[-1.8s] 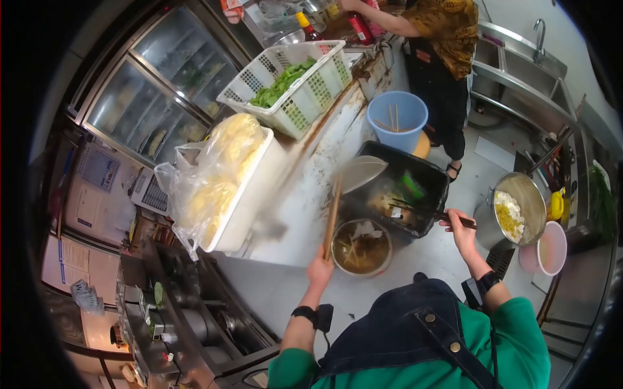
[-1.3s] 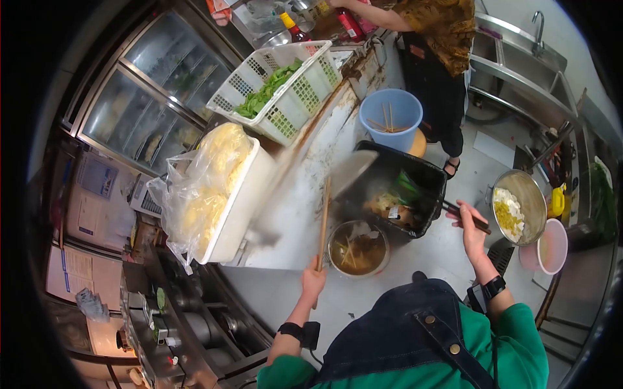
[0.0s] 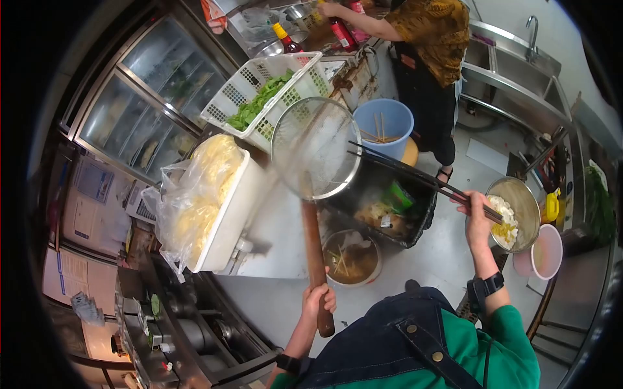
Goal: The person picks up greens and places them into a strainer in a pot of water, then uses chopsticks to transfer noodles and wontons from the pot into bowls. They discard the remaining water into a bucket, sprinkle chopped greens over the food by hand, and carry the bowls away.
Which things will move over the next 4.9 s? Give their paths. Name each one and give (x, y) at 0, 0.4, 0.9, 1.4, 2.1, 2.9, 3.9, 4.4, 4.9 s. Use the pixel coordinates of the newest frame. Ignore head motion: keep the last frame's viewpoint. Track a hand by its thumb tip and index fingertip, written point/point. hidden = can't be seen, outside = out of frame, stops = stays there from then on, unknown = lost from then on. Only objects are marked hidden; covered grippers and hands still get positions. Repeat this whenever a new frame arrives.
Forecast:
mesh strainer with wooden handle: (311, 175) (312, 177) (300, 198) (291, 173) (277, 329) hidden hidden hidden hidden
long dark chopsticks: (428, 181) (422, 186) (426, 201) (446, 190) (336, 262) outside hidden hidden hidden
left hand: (325, 288)/(327, 270) (324, 287)/(321, 271) (315, 285)/(309, 274) (316, 289)/(313, 272) outside unknown
right hand: (475, 193)/(466, 193) (457, 196)/(449, 196) (449, 206)/(443, 206) (439, 167)/(435, 166) (329, 266)/(340, 265) outside unknown

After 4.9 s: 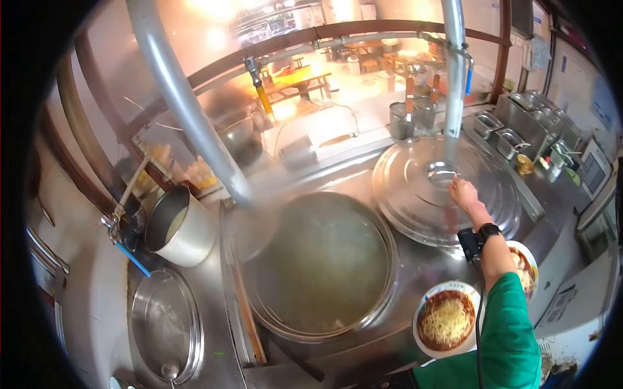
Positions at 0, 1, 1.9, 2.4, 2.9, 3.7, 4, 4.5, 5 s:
large round steel lid: (443, 187) (384, 218) (318, 264) stops
left hand: (305, 375)/(312, 375) outside outside outside outside (417, 354)/(428, 350) (415, 346)/(422, 343) (419, 347)/(422, 342) (424, 342)/(428, 338)
right hand: (449, 184)/(451, 180) (377, 204)/(384, 201) (239, 310)/(234, 305) (227, 366)/(227, 363) (458, 368)/(455, 368) (536, 328)/(536, 323) (477, 285)/(475, 277) (482, 313)/(480, 307) (492, 322)/(493, 317)

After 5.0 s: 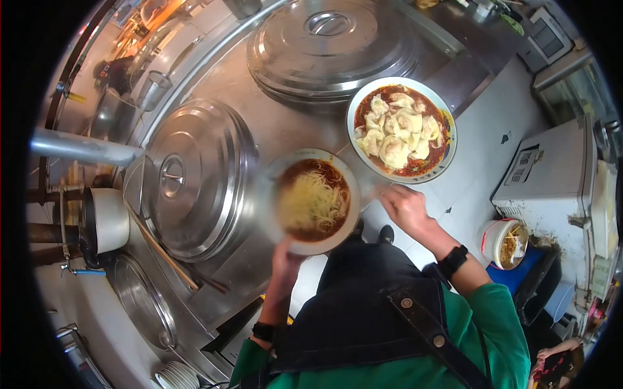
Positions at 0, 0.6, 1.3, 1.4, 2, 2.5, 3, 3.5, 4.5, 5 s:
bowl of noodles: (311, 201) (312, 202) (309, 203) (309, 202) (321, 199) (329, 173) (336, 172) (332, 163) (373, 126) (373, 126)
bowl of wontons: (402, 129) (402, 129) (402, 129) (402, 129) (407, 130) (430, 133) (481, 155) (477, 174) (479, 123) (479, 123)
left hand: (286, 236)/(300, 228) (288, 238)/(301, 230) (287, 229)/(290, 219) (288, 234)/(283, 221) (298, 239)/(297, 221) (309, 226)/(313, 212) (311, 219)/(316, 202) (299, 206)/(309, 185) (398, 201)/(402, 187) (391, 221)/(394, 202)
right hand: (381, 198)/(381, 190) (382, 204)/(381, 202) (578, 300)/(586, 306) (580, 289)/(581, 291) (444, 135)/(429, 144) (464, 146)/(454, 148) (512, 177)/(500, 170) (497, 207)/(487, 198) (525, 62)/(525, 44) (497, 45)/(491, 34)

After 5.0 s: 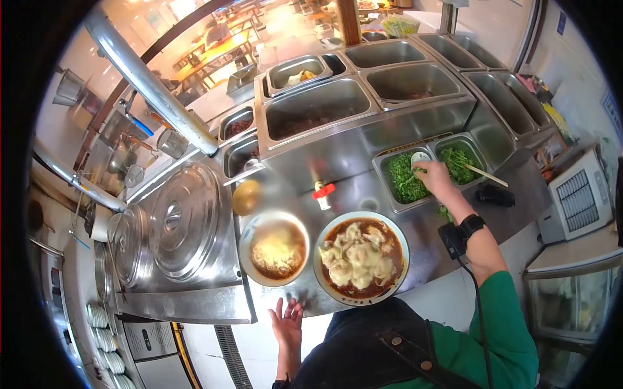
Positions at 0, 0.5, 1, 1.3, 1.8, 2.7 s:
bowl of wontons: (361, 258) (361, 258) (359, 258) (360, 258) (362, 257) (503, 276)
pinch of chopped scallions: (417, 173) (367, 232) (353, 253) (358, 256) (367, 253) (503, 272)
left hand: (267, 310)/(281, 300) (284, 298)/(301, 290) (322, 273)/(335, 268) (326, 271)/(343, 269) (330, 271)/(341, 263) (482, 274)/(483, 265)
right hand: (415, 175)/(412, 164) (373, 240)/(369, 229) (368, 256)/(364, 249) (370, 270)/(364, 258) (406, 250)/(404, 243) (519, 285)/(509, 279)

